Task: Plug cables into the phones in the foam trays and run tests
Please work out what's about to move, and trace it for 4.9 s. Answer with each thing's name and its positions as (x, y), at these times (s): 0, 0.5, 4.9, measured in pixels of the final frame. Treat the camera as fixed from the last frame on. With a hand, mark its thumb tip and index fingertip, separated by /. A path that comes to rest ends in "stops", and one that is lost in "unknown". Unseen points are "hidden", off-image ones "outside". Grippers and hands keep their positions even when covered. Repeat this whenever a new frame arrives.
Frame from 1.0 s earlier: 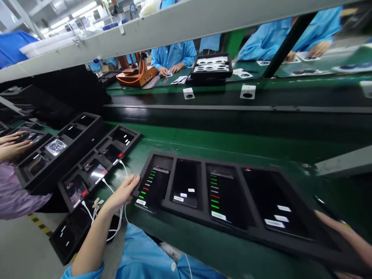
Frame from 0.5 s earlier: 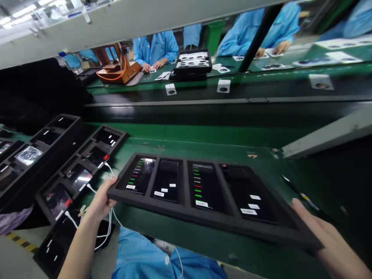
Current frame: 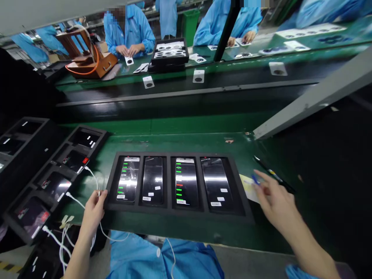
blue pen: (256, 180) (241, 222) (274, 195)
right hand: (253, 184)/(255, 182) (209, 197)/(212, 198) unknown

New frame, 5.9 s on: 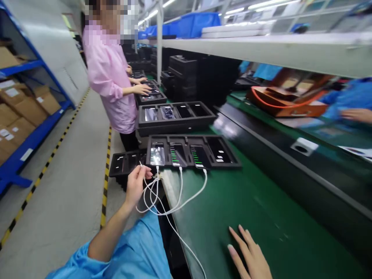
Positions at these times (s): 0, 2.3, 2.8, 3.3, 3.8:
bunch of white charging cables: (163, 203) (190, 252) (187, 251) (184, 250) (177, 235)
left hand: (147, 165)/(149, 171) (222, 224)/(207, 224) (219, 220)/(200, 224) (222, 236)/(205, 239) (230, 263)/(226, 255)
right hand: (228, 252)/(226, 230) outside outside outside outside

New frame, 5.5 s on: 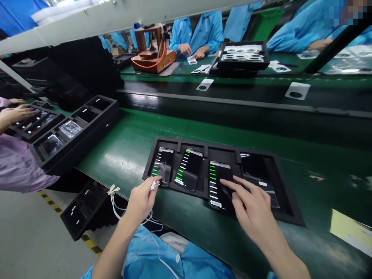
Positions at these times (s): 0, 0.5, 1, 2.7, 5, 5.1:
black foam tray of phones: (76, 127) (76, 127) (76, 127) (76, 127) (128, 151) (132, 158)
bunch of white charging cables: (142, 217) (142, 216) (142, 207) (109, 226) (105, 244) (104, 243)
left hand: (155, 185)/(161, 180) (151, 179)/(157, 175) (160, 159)/(162, 159) (95, 195)/(112, 196) (90, 220)/(111, 221) (92, 219)/(111, 220)
right hand: (233, 193)/(220, 182) (206, 172)/(195, 164) (227, 181)/(215, 170) (134, 176)/(134, 172) (116, 133)/(129, 139) (119, 139)/(129, 141)

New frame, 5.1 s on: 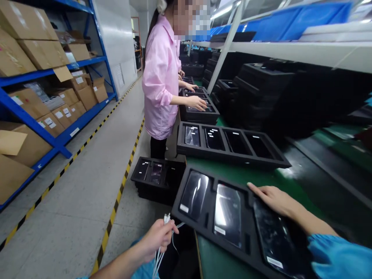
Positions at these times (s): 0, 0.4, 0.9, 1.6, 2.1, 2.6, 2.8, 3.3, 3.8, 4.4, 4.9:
black foam tray of phones: (244, 221) (250, 219) stops
bunch of white charging cables: (162, 244) (168, 242) (166, 247) (173, 249) (162, 249) (162, 231) (158, 231) (139, 240) (155, 219) (131, 220) (147, 251)
left hand: (177, 219)/(174, 231) (181, 222)/(182, 236) (183, 227)/(185, 234) (187, 233)/(191, 251) (177, 235)/(179, 241) (175, 219)/(176, 226) (164, 205)/(166, 211) (151, 205)/(149, 210) (146, 218)/(153, 227) (109, 170)/(110, 175) (150, 193)/(151, 197)
right hand: (249, 182)/(257, 198) (225, 188)/(226, 190) (190, 186)/(195, 194) (201, 195)/(203, 193) (186, 258)/(182, 249) (156, 277)/(157, 256) (161, 264)/(162, 250) (154, 222)/(154, 227) (161, 214)/(151, 218) (165, 238)/(160, 245) (190, 191)/(197, 186)

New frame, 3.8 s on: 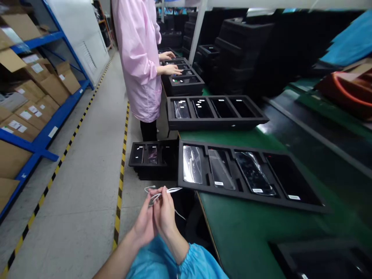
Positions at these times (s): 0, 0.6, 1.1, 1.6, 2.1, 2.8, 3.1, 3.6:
bunch of white charging cables: (160, 194) (138, 199) (159, 220) (165, 222) (175, 215) (178, 220) (182, 226) (181, 223)
black smartphone: (192, 164) (192, 164) (190, 162) (193, 171) (195, 175) stops
black smartphone: (221, 169) (221, 169) (221, 169) (221, 169) (224, 166) (225, 167) (232, 169) (227, 180)
left hand: (151, 195)/(160, 200) (104, 161)/(107, 165) (151, 171)/(152, 175) (164, 174)/(166, 182) (185, 180)/(175, 182) (194, 182)/(187, 195) (191, 184)/(183, 195) (190, 188)/(181, 198)
right hand: (165, 187)/(157, 193) (173, 205)/(169, 213) (188, 162)/(193, 157) (198, 168)/(200, 161) (220, 167)/(225, 163) (215, 164)/(218, 167) (225, 166)/(224, 172) (231, 171)/(230, 170)

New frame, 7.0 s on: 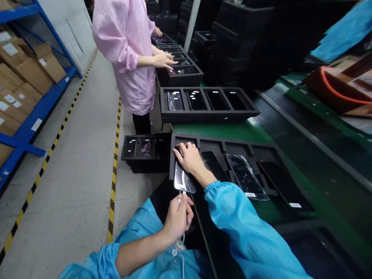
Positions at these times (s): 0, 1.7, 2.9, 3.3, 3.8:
bunch of white charging cables: (181, 229) (176, 211) (164, 209) (173, 216) (193, 225)
black smartphone: (214, 166) (219, 181) (218, 182) (220, 182) (223, 181)
black smartphone: (283, 184) (283, 184) (283, 184) (283, 184) (272, 174)
left hand: (188, 192)/(191, 204) (228, 199)/(228, 211) (141, 182)/(142, 185) (167, 253)/(167, 259) outside
right hand: (174, 150)/(176, 148) (212, 155)/(214, 156) (212, 155)/(215, 158) (211, 154)/(213, 156) (268, 163)/(272, 167)

